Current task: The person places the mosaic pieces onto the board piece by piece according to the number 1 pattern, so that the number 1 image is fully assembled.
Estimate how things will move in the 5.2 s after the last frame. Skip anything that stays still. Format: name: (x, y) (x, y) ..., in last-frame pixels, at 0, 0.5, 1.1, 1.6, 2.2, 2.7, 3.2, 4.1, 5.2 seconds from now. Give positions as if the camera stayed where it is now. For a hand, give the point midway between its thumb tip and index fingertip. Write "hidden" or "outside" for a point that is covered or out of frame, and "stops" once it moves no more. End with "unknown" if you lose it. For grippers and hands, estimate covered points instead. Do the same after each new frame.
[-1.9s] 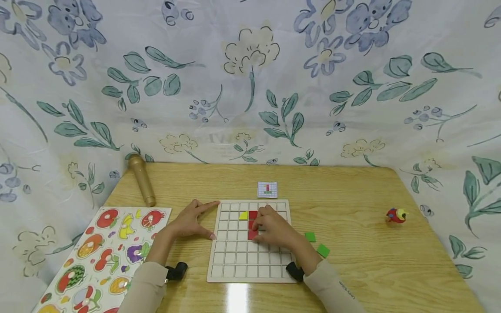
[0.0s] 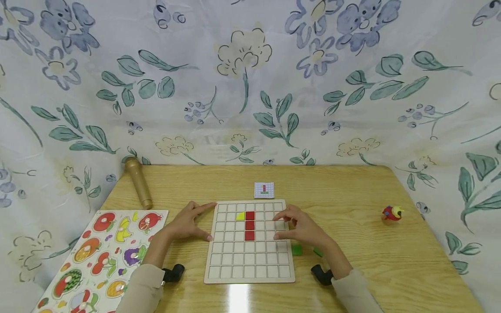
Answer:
green square mosaic tile: (308, 235) (308, 235) (308, 235) (308, 235) (308, 236) (307, 233) (301, 231) (275, 234) (254, 238)
right hand: (268, 229) (284, 227) (295, 227) (299, 232) (303, 236) (301, 234) (294, 232) (269, 236) (247, 241)

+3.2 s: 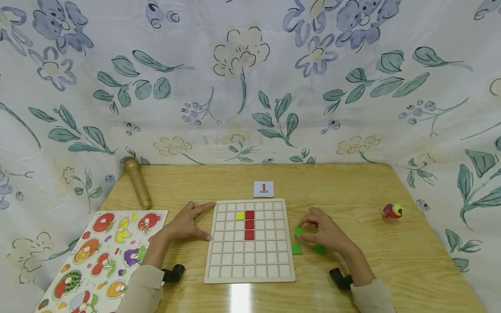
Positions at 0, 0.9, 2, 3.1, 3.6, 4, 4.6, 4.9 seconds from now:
green square mosaic tile: (300, 231) (273, 234) (252, 240) (239, 241) (241, 244) stops
right hand: (292, 233) (267, 238) (244, 243) (233, 245) (235, 246) (233, 249) (232, 241) (246, 234)

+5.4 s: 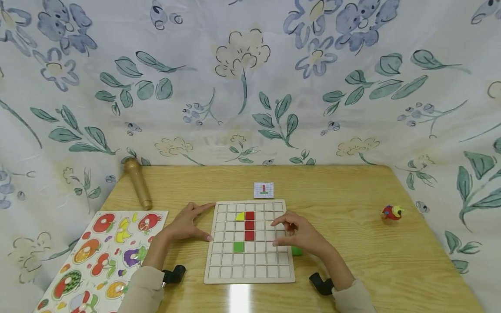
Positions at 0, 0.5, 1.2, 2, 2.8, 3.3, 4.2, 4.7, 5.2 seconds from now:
green square mosaic tile: (297, 250) (297, 250) (297, 250) (297, 249) (290, 241) (275, 240) (254, 244) (249, 243) (246, 244)
right hand: (267, 235) (277, 238) (287, 248) (290, 251) (283, 244) (269, 242) (248, 247) (243, 247) (241, 248)

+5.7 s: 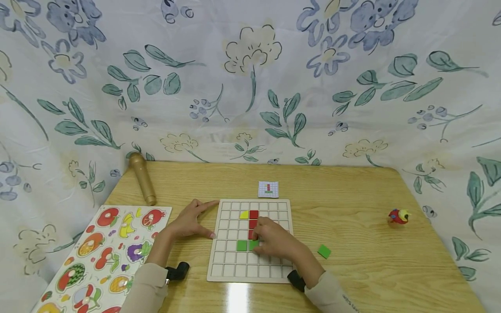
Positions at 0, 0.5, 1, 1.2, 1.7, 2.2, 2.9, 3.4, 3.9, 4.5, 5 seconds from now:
green square mosaic tile: (324, 251) (324, 251) (324, 251) (324, 251) (324, 251) (324, 251) (324, 251) (327, 249) (326, 248) (325, 245) (319, 243)
right hand: (248, 248) (247, 247) (256, 241) (261, 241) (286, 240) (301, 241) (311, 241) (317, 249) (320, 251) (319, 248) (313, 246)

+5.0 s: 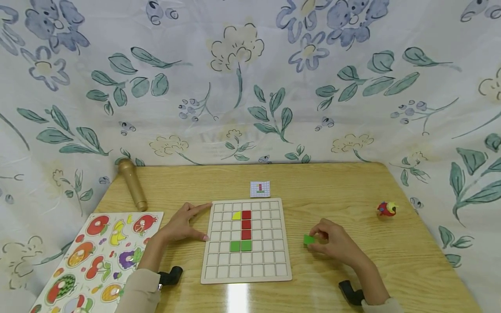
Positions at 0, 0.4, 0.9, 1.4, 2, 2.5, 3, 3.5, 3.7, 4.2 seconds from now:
green square mosaic tile: (309, 240) (305, 239) (299, 238) (286, 237) (271, 240) (264, 241) (256, 240) stops
right hand: (304, 244) (301, 243) (294, 243) (281, 242) (267, 244) (259, 244) (253, 243) (251, 243) (252, 244) (253, 247)

